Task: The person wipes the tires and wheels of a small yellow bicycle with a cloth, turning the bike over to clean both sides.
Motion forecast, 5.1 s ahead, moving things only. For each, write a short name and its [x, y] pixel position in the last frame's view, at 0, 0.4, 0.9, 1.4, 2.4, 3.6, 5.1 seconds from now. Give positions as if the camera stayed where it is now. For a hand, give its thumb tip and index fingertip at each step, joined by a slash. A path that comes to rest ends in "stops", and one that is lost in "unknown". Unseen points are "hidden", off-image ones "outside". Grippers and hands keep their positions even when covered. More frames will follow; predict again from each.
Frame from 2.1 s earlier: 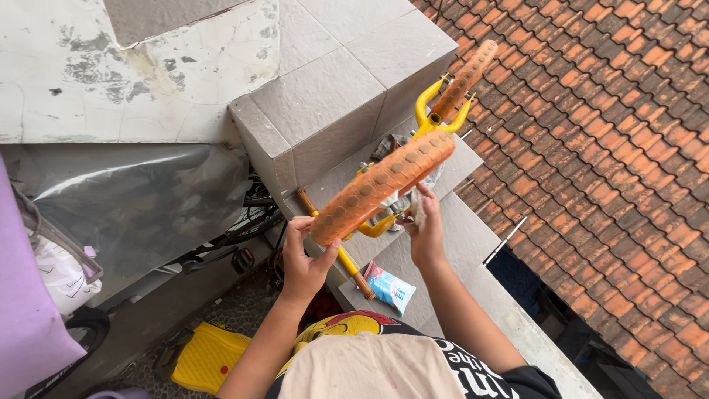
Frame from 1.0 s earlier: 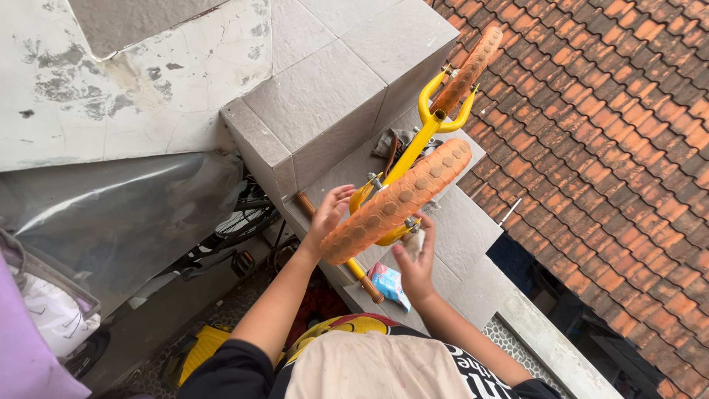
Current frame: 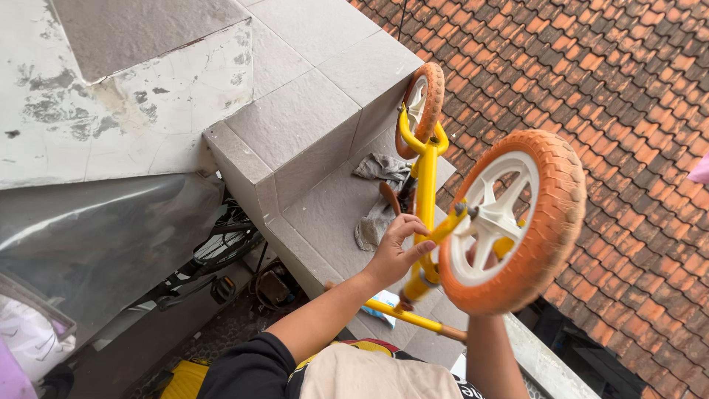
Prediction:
small yellow bicycle with orange tires: [425, 204] [466, 208] [438, 214] [366, 225] [330, 207] [344, 211] [343, 227]
small white wiping cloth: hidden hidden hidden hidden hidden [441, 183] [388, 192]
left hand: [433, 248]/[428, 237] [408, 205]/[397, 189] [389, 196]/[384, 188] [306, 228]/[298, 216] [290, 233]/[281, 229] [318, 243]/[309, 236] [347, 163]/[338, 149]
right hand: [485, 244]/[469, 228] [589, 270]/[559, 243] [654, 230]/[613, 194] [537, 148]/[495, 122] [487, 142]/[450, 133] [458, 153]/[435, 147] [448, 167]/[442, 159]

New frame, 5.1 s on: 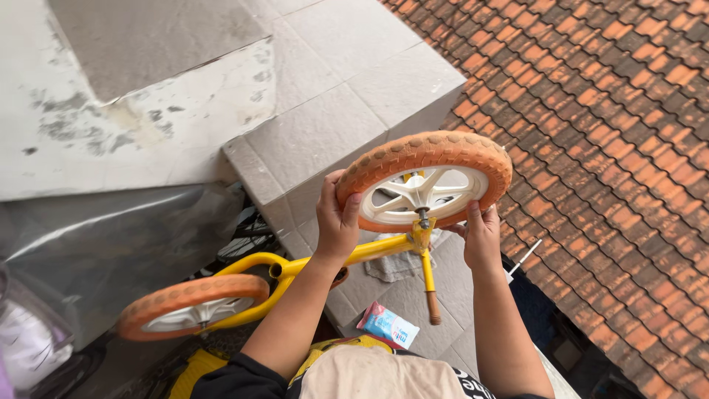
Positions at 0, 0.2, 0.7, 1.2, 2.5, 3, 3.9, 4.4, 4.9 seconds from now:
small yellow bicycle with orange tires: [352, 254] [342, 262] [338, 270] [329, 267] [316, 276] [311, 283] stops
small white wiping cloth: [407, 218] [384, 221] [397, 189] [397, 215] [355, 241] [354, 234] [402, 200] [403, 201] [399, 207]
left hand: [359, 192]/[354, 175] [336, 198]/[331, 183] [337, 216]/[332, 198] [336, 220]/[330, 203] [345, 236]/[332, 218] [342, 239]/[329, 221] [334, 242]/[324, 221] [327, 246]/[320, 221] [328, 253]/[320, 227]
right hand: [474, 199]/[469, 189] [458, 195]/[451, 191] [460, 194]/[458, 184] [402, 215]/[405, 204] [363, 220]/[363, 219] [348, 244]/[346, 236] [328, 283]/[375, 205] [336, 279]/[388, 202] [338, 277]/[382, 208]

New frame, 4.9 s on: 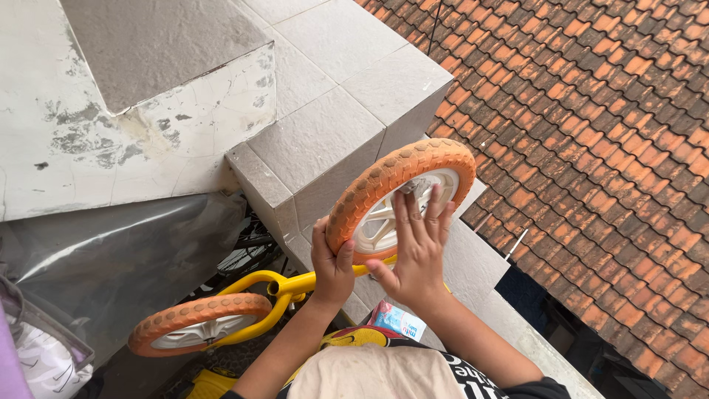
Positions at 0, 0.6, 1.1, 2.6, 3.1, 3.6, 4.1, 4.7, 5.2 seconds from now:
small white wiping cloth: [419, 190] [430, 190] [425, 189] [404, 205] [411, 206] [406, 199] [412, 197] [443, 175] [451, 207]
right hand: [369, 259]/[401, 193] [383, 244]/[424, 193] [388, 243]/[418, 188] [400, 222]/[401, 209] [408, 211]/[418, 197] [407, 200]/[415, 198] [404, 203]/[416, 202] [440, 181]/[448, 182] [438, 191]/[441, 191]

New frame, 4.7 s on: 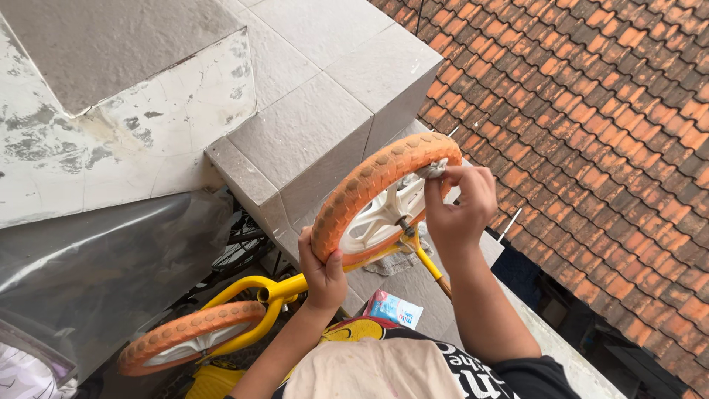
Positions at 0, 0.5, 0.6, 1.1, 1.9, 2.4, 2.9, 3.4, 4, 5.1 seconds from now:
small white wiping cloth: [433, 170] [443, 203] [405, 198] [422, 201] [397, 222] [386, 223] [362, 237] [352, 245] [353, 251] [367, 245]
right hand: [431, 177]/[439, 178] [429, 186]/[432, 186] [416, 200]/[413, 192] [432, 204]/[427, 200] [406, 233]/[402, 216] [389, 233]/[391, 222] [362, 241]/[360, 238] [352, 256]/[355, 254] [363, 260]/[362, 251] [354, 271]/[382, 224]

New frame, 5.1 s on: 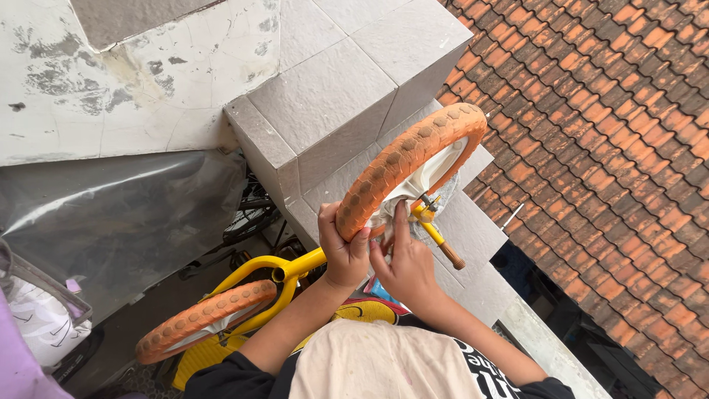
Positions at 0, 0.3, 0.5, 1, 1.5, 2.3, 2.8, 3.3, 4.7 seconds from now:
small white wiping cloth: [390, 222] [392, 223] [398, 223] [426, 235] [419, 205] [437, 197] [430, 202] [431, 198] [453, 199]
left hand: [367, 229]/[348, 206] [371, 231]/[351, 207] [380, 233]/[359, 208] [373, 232]/[355, 210] [377, 236]/[358, 213] [376, 237]/[356, 214] [376, 239]/[356, 216] [367, 237]/[347, 214] [371, 243]/[350, 216]
right hand: [374, 247]/[408, 202] [378, 251]/[406, 205] [384, 254]/[416, 202] [422, 255]/[428, 235] [412, 217]/[410, 205] [433, 206]/[434, 196] [426, 216]/[430, 204] [429, 211]/[433, 201] [450, 202]/[449, 195]

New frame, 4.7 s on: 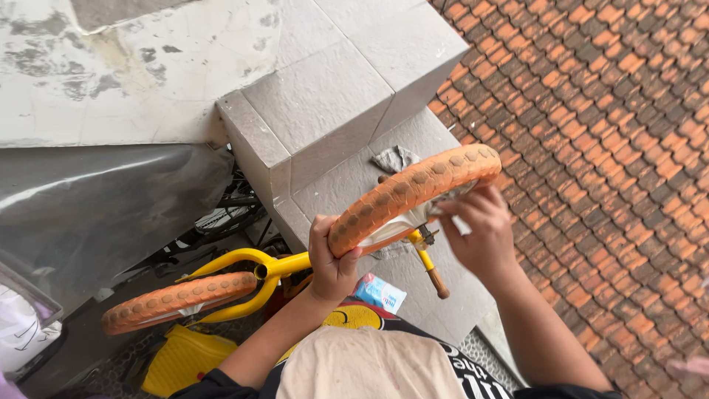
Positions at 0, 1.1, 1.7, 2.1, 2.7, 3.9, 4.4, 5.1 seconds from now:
small yellow bicycle with orange tires: [323, 256] [320, 253] [323, 254] [321, 255] [321, 253] [320, 260] [317, 264] [318, 270]
small white wiping cloth: [443, 208] [440, 201] [449, 206] [437, 207] [430, 218] [427, 232] [421, 232] [426, 227]
left hand: [361, 248]/[341, 221] [337, 247]/[320, 218] [336, 249]/[321, 217] [337, 249]/[322, 218] [343, 255]/[329, 224] [348, 258]/[335, 228] [344, 258]/[331, 229] [353, 257]/[337, 230]
right hand: [440, 212]/[440, 204] [432, 204]/[436, 206] [434, 205]/[437, 206] [429, 212]/[429, 211] [431, 225]/[435, 215] [434, 238]/[423, 223] [427, 233]/[420, 224] [434, 230]/[425, 216]

